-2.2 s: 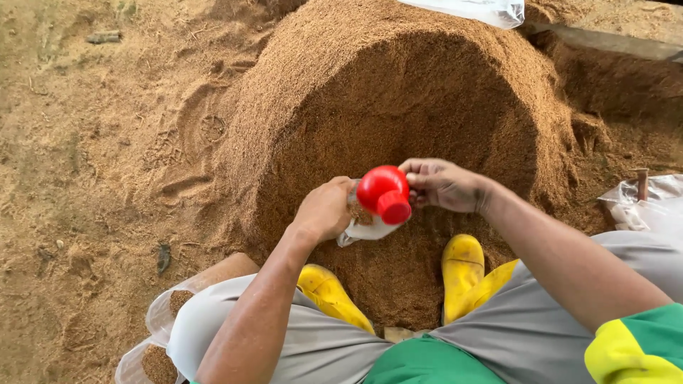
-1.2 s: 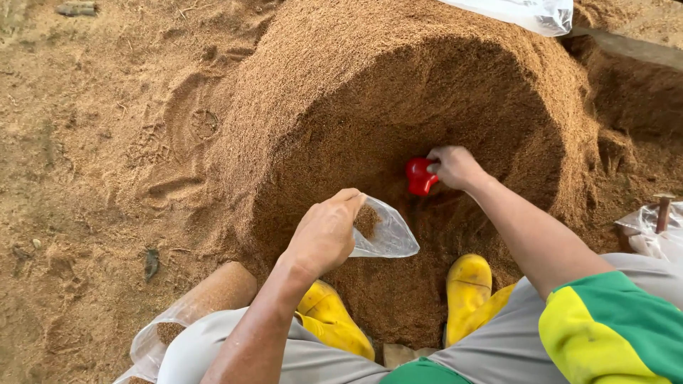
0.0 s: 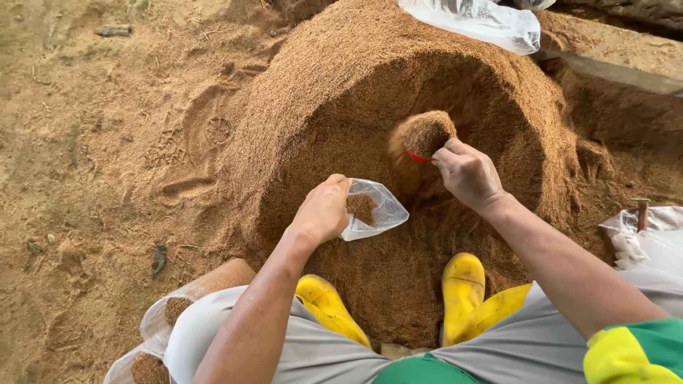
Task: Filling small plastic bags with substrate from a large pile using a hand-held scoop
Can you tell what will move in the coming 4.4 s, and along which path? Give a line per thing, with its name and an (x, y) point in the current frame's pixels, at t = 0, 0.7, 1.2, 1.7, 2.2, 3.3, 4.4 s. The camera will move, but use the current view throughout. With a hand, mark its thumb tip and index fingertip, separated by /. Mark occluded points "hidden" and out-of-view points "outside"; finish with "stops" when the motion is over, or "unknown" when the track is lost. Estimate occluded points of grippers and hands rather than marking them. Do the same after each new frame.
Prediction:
red plastic scoop: (425, 143) (375, 223) (381, 248) (392, 188) (403, 219) (406, 166) (381, 208)
small clear bag of substrate: (371, 209) (359, 222) (371, 236) (371, 226) (366, 223) (373, 218) (368, 230)
left hand: (330, 203)/(347, 190) (327, 221)/(346, 203) (341, 241)/(364, 217) (329, 226)/(347, 206) (326, 221)/(341, 208) (330, 216)/(343, 210) (336, 223)/(357, 208)
right hand: (432, 156)/(436, 160) (405, 230)/(389, 229) (390, 223)/(393, 236) (419, 174)/(411, 182) (413, 212)/(410, 207) (409, 166)/(415, 166) (403, 224)/(396, 228)

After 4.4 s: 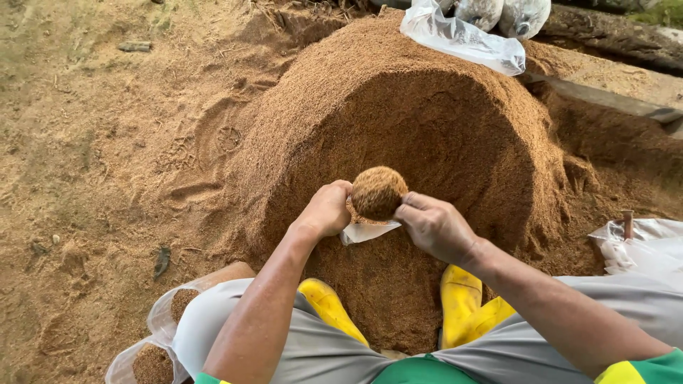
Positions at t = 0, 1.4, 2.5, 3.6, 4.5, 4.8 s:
red plastic scoop: (379, 196) (399, 185) (417, 184) (421, 155) (381, 239) (375, 239)
small clear bag of substrate: (366, 223) (374, 222) (379, 216) (373, 214) (369, 232) (369, 232)
left hand: (336, 215)/(357, 203) (337, 218)/(357, 202) (334, 214)/(361, 206) (334, 211)/(352, 198) (338, 236)/(360, 218) (343, 234)/(357, 219)
right hand: (399, 211)/(392, 215) (422, 180)/(414, 175) (424, 184)/(425, 177) (431, 167)/(431, 169) (391, 232)/(379, 232) (382, 220)/(377, 225)

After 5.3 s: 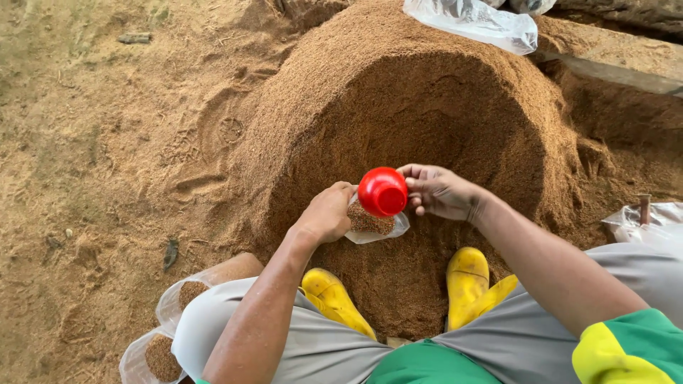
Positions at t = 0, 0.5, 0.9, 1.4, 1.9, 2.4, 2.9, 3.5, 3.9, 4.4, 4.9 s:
red plastic scoop: (383, 192) (428, 206) (435, 202) (438, 169) (448, 153) (433, 135) (375, 198) (375, 227) (363, 214) (420, 164) hidden
small clear bag of substrate: (375, 221) (372, 217) (374, 218) (382, 199) (376, 205) (376, 205) (367, 220) (364, 217) (364, 224) (369, 216) (372, 223)
left hand: (332, 219)/(354, 197) (334, 211)/(354, 198) (331, 214)/(357, 198) (333, 205)/(362, 184) (335, 210)/(350, 190) (333, 208)/(349, 194) (332, 219)/(352, 196) (334, 226)/(353, 212) (325, 223)/(346, 202) (333, 216)/(346, 196) (341, 221)/(330, 231)
right hand: (407, 178)/(394, 176) (437, 197)/(435, 196) (442, 190)/(442, 188) (446, 166)/(447, 161) (450, 153)/(454, 155) (440, 151)/(442, 156) (399, 211)/(389, 209) (375, 213)/(369, 220) (381, 194)/(384, 204) (440, 156)/(434, 159) (400, 217)/(411, 225)

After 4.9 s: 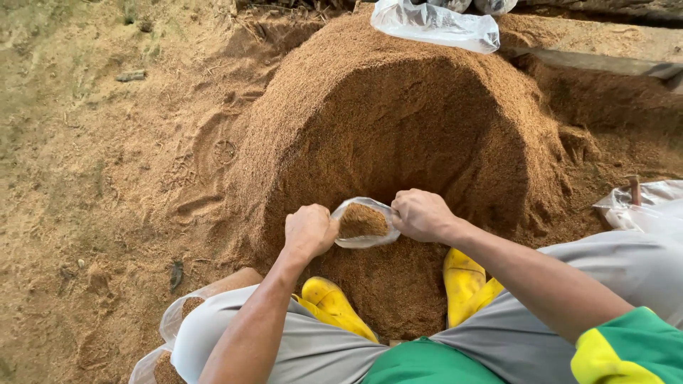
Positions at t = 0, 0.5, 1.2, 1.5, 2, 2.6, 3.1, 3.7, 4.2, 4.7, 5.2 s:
red plastic scoop: hidden hidden hidden hidden hidden hidden (426, 207) (424, 201) (446, 226) (455, 179) (451, 162)
small clear bag of substrate: (364, 222) (376, 243) (380, 233) (381, 231) (378, 223) (378, 216) stops
left hand: (334, 222)/(325, 233) (351, 235)/(338, 243) (358, 236)/(343, 248) (349, 239)/(345, 245) (353, 233)/(342, 237) (352, 226)/(344, 230) (355, 225)/(341, 223) (358, 217)/(346, 214) (361, 205)/(352, 201) stops
right hand: (390, 214)/(402, 221) (401, 213)/(410, 214) (407, 213)/(416, 214) (407, 214)/(417, 212) (407, 200)/(412, 199) (409, 203)/(416, 203) (418, 171)/(422, 177) (426, 201)/(430, 205) (452, 215)/(449, 212) (460, 175)/(463, 168) (456, 161)/(463, 158)

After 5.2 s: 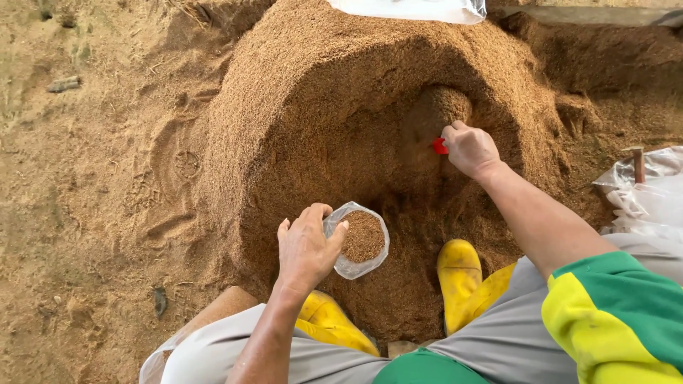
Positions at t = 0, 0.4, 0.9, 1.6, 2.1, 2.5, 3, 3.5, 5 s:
red plastic scoop: (441, 144) (436, 125) (375, 192) (352, 263) (366, 185) (408, 205) (404, 179) (401, 160) (351, 299)
left hand: (342, 224)/(329, 216) (336, 232)/(324, 222) (329, 237)/(322, 247) (326, 237)/(323, 244) (326, 239)/(318, 243) (325, 237)/(317, 239) (328, 234)/(319, 230) (330, 236)/(321, 231) (328, 239)/(322, 247)
right hand: (446, 143)/(453, 140) (444, 138)/(451, 144) (402, 203)/(403, 203) (363, 222)/(360, 230) (402, 161)/(387, 155) (419, 190)/(417, 185) (415, 172)/(415, 165) (411, 155)/(416, 149) (389, 252)/(380, 252)

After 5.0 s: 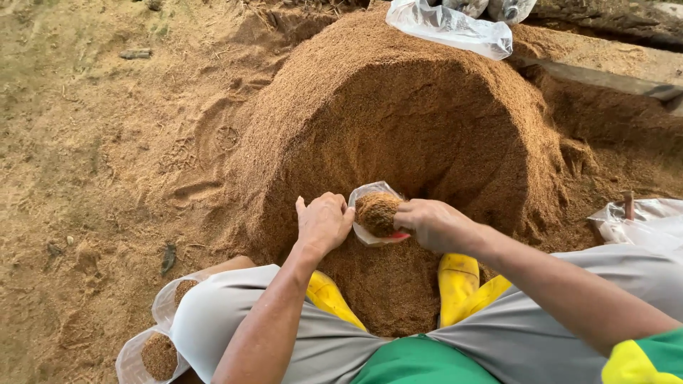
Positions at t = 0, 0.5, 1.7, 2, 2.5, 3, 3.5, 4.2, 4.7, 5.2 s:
red plastic scoop: (383, 219) (395, 199) (464, 178) (464, 178) (464, 178) (464, 178) (464, 178) (442, 174) (432, 170) (418, 167)
small clear bag of substrate: (377, 213) (382, 218) (379, 216) (379, 215) (375, 204) (377, 208) (401, 214) (393, 210) stops
left hand: (350, 210)/(342, 218) (356, 213)/(348, 220) (357, 220)/(346, 223) (344, 211)/(340, 220) (342, 200)/(335, 207) (357, 221)/(344, 225) (354, 208)/(342, 207) (334, 213)/(326, 207) (341, 210)/(333, 198) (344, 208)/(334, 195)
right hand: (404, 224)/(396, 225) (403, 181)/(396, 184) (402, 211)/(419, 211) (406, 204)/(418, 216) (407, 203)/(418, 211) (406, 205)/(420, 209) (435, 186)/(439, 198) (436, 197)/(442, 197) (433, 186)/(430, 184) (424, 190)/(417, 185)

